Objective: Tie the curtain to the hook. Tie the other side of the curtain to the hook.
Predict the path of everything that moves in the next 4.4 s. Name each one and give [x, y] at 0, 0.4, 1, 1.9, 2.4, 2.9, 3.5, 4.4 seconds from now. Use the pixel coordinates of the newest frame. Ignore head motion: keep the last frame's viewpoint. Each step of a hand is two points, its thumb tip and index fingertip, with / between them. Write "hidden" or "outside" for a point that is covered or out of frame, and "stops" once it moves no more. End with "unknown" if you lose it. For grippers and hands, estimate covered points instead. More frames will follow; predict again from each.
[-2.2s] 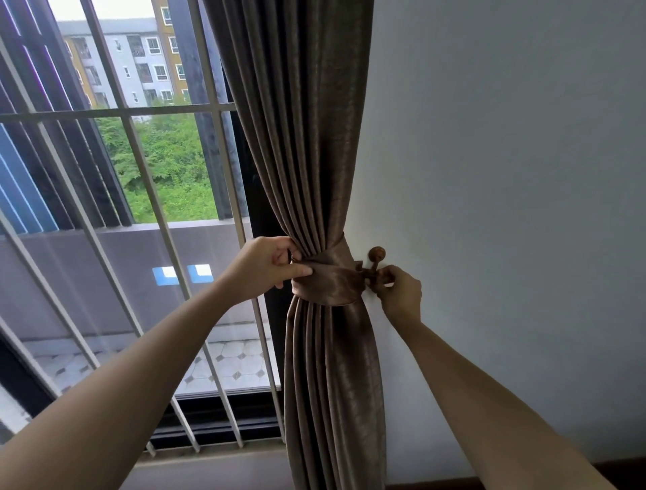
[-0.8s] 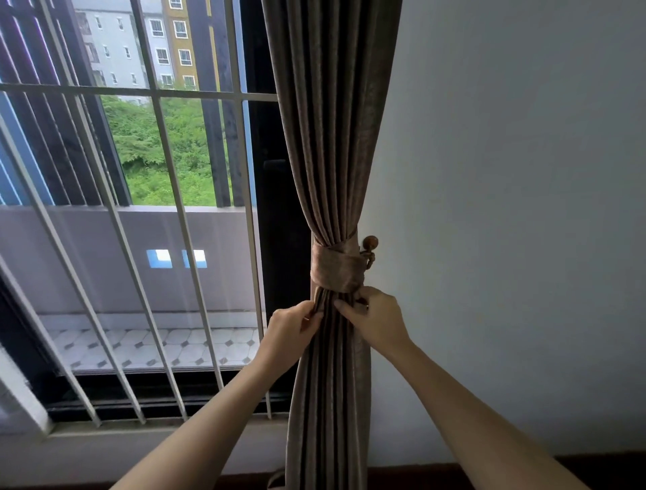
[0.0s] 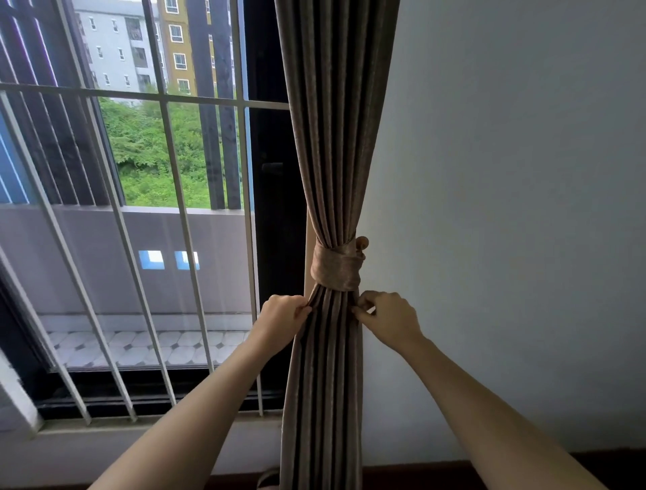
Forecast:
brown pleated curtain: [336, 202] [333, 205] [302, 205] hidden hidden hidden hidden hidden
left hand: [308, 305]/[304, 314] [267, 277]/[267, 264] [89, 232]/[81, 211] outside unknown
right hand: [353, 307]/[356, 308] [323, 293]/[326, 295] [100, 252]/[109, 219] outside outside outside outside outside

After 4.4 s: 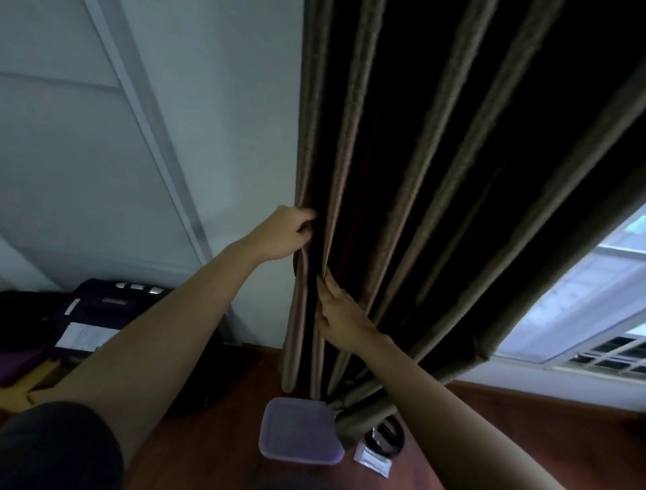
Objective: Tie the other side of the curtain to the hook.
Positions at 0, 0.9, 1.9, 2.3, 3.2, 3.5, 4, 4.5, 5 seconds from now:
brown pleated curtain: [419, 202] [419, 210] [436, 212] [440, 218] [442, 202] [444, 201] [448, 206] [445, 205] [447, 213]
left hand: [307, 228]/[316, 227] [316, 233]/[311, 233] [344, 236]/[350, 242] [370, 249]/[360, 253] [353, 226]/[359, 236] [358, 230]/[360, 236] [365, 232]/[366, 238] [371, 232]/[364, 242] [378, 236]/[375, 246]
right hand: [316, 313]/[316, 270] [361, 272]/[378, 239] [339, 316]/[333, 278] [334, 323]/[329, 287] [354, 302]/[355, 262] [349, 315]/[349, 277] [349, 317]/[350, 279] [375, 313]/[376, 288] [387, 303]/[390, 266]

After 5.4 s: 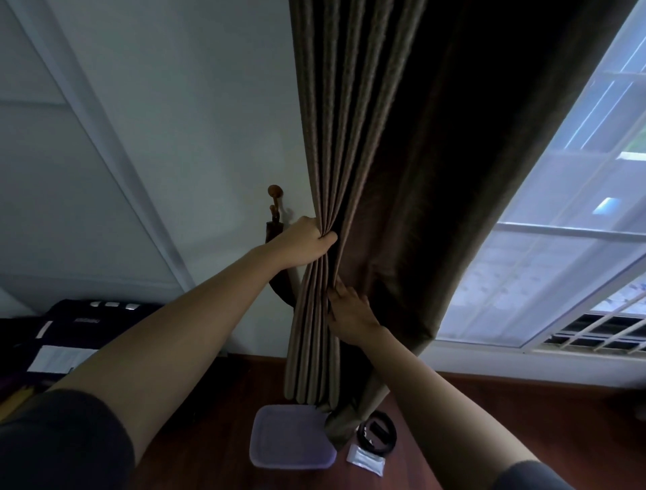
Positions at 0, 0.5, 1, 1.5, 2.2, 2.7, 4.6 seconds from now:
brown pleated curtain: [389, 207] [389, 207] [373, 203] [340, 197] [339, 203] [329, 192] [331, 174]
left hand: [334, 234]/[327, 248] [340, 230]/[325, 241] [333, 233]/[330, 245] [329, 231]/[337, 235] [343, 236]/[331, 243] [323, 246]/[333, 241] [347, 213]/[332, 200]
right hand: [323, 310]/[324, 283] [319, 313]/[317, 285] [412, 256]/[426, 223] [334, 296]/[337, 244] [318, 311]/[317, 265] [366, 199]/[345, 197] [316, 230]/[298, 236]

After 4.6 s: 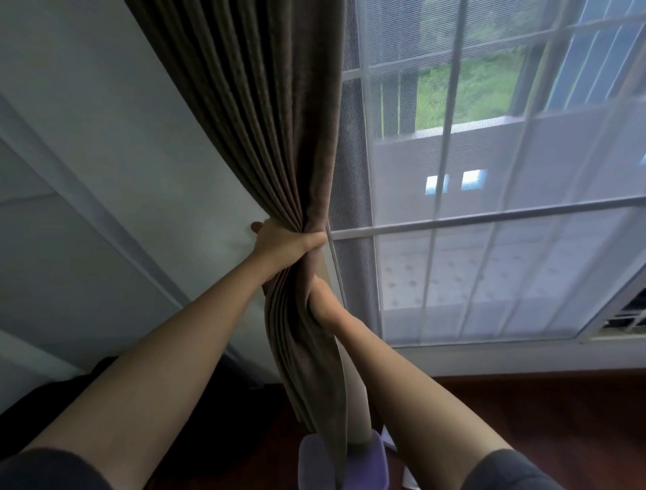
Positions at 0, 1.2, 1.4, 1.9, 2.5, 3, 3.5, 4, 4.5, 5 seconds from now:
brown pleated curtain: [298, 202] [128, 207] [149, 202] [277, 195] [307, 183] [311, 187] [308, 205] [304, 202] [309, 211] [305, 207]
brown fabric tieback: hidden [273, 308] [302, 304] [362, 284] [286, 301] [288, 291] [292, 286] [296, 260] [302, 267] [315, 263]
left hand: [322, 240]/[306, 227] [164, 223]/[146, 214] [186, 219]/[173, 215] [298, 216]/[274, 209] [336, 204]/[309, 205] [343, 213]/[329, 210] [289, 279]/[289, 257] [286, 239]/[288, 237] [308, 284]/[316, 254] [332, 271]/[320, 246]
right hand: [298, 261]/[286, 267] [270, 288]/[277, 280] [289, 281]/[296, 276] [324, 264]/[331, 262] [307, 268]/[318, 253] [296, 249]/[318, 235] [302, 257]/[320, 238] [305, 268]/[321, 254] [306, 275]/[310, 259] [340, 266]/[318, 256]

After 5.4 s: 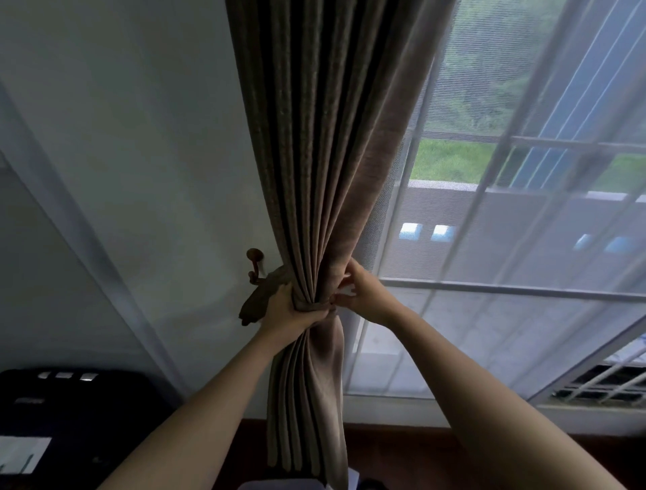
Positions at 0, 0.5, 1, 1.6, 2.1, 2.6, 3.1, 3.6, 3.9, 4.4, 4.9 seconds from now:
brown fabric tieback: [309, 303] [311, 311] [310, 316] [314, 322] [313, 319] [317, 308] [319, 318] [312, 319] [311, 323] [321, 329] [318, 332]
left hand: [332, 312]/[320, 284] [327, 323]/[318, 290] [330, 326]/[313, 288] [313, 341]/[318, 301] [310, 334]/[314, 306] [326, 320]/[311, 285] [295, 304]/[306, 287] [296, 275]/[297, 277] [287, 281]/[291, 284] [335, 333]/[305, 353] [309, 344]/[294, 348]
right hand: [330, 299]/[329, 270] [325, 304]/[324, 287] [324, 307]/[325, 293] [323, 311]/[318, 285] [318, 307]/[333, 291] [325, 306]/[360, 300] [363, 309]/[372, 313] [352, 302]/[358, 303] [358, 336]/[365, 343] [331, 389]/[333, 390] [338, 409]/[336, 369]

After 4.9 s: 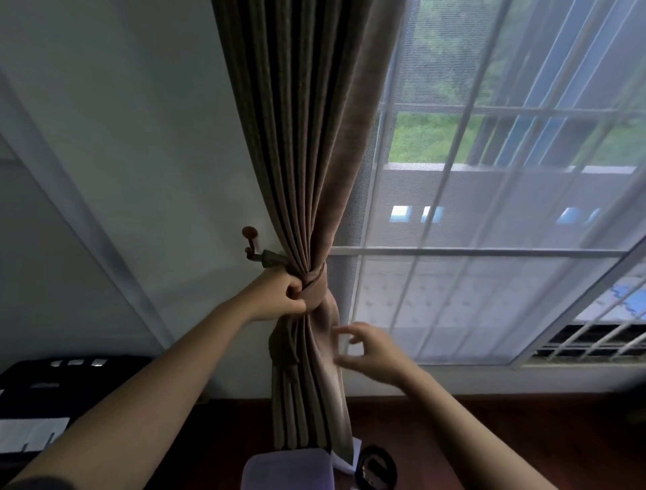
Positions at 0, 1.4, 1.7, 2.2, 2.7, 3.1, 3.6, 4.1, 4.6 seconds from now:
brown pleated curtain: [308, 227] [303, 219] [303, 218] [304, 220] [302, 220] [302, 228] [265, 240] [300, 244] [288, 312]
brown fabric tieback: [311, 291] [287, 278] [290, 278] [291, 281] [296, 282] [293, 283] [293, 283] [293, 283] hidden
left hand: [304, 305]/[291, 308] [247, 247]/[235, 239] [252, 249]/[247, 241] [256, 261]/[260, 263] [254, 263]/[259, 253] [269, 322]/[284, 301] [241, 336]/[252, 305] [266, 360]/[272, 335] [286, 402]/[280, 390]
right hand: [333, 359]/[330, 327] [289, 287]/[311, 248] [290, 286]/[310, 246] [302, 291]/[314, 249] [318, 302]/[327, 262] [321, 323]/[310, 284] [280, 321]/[271, 292] [324, 370]/[314, 324] [327, 420]/[324, 388]

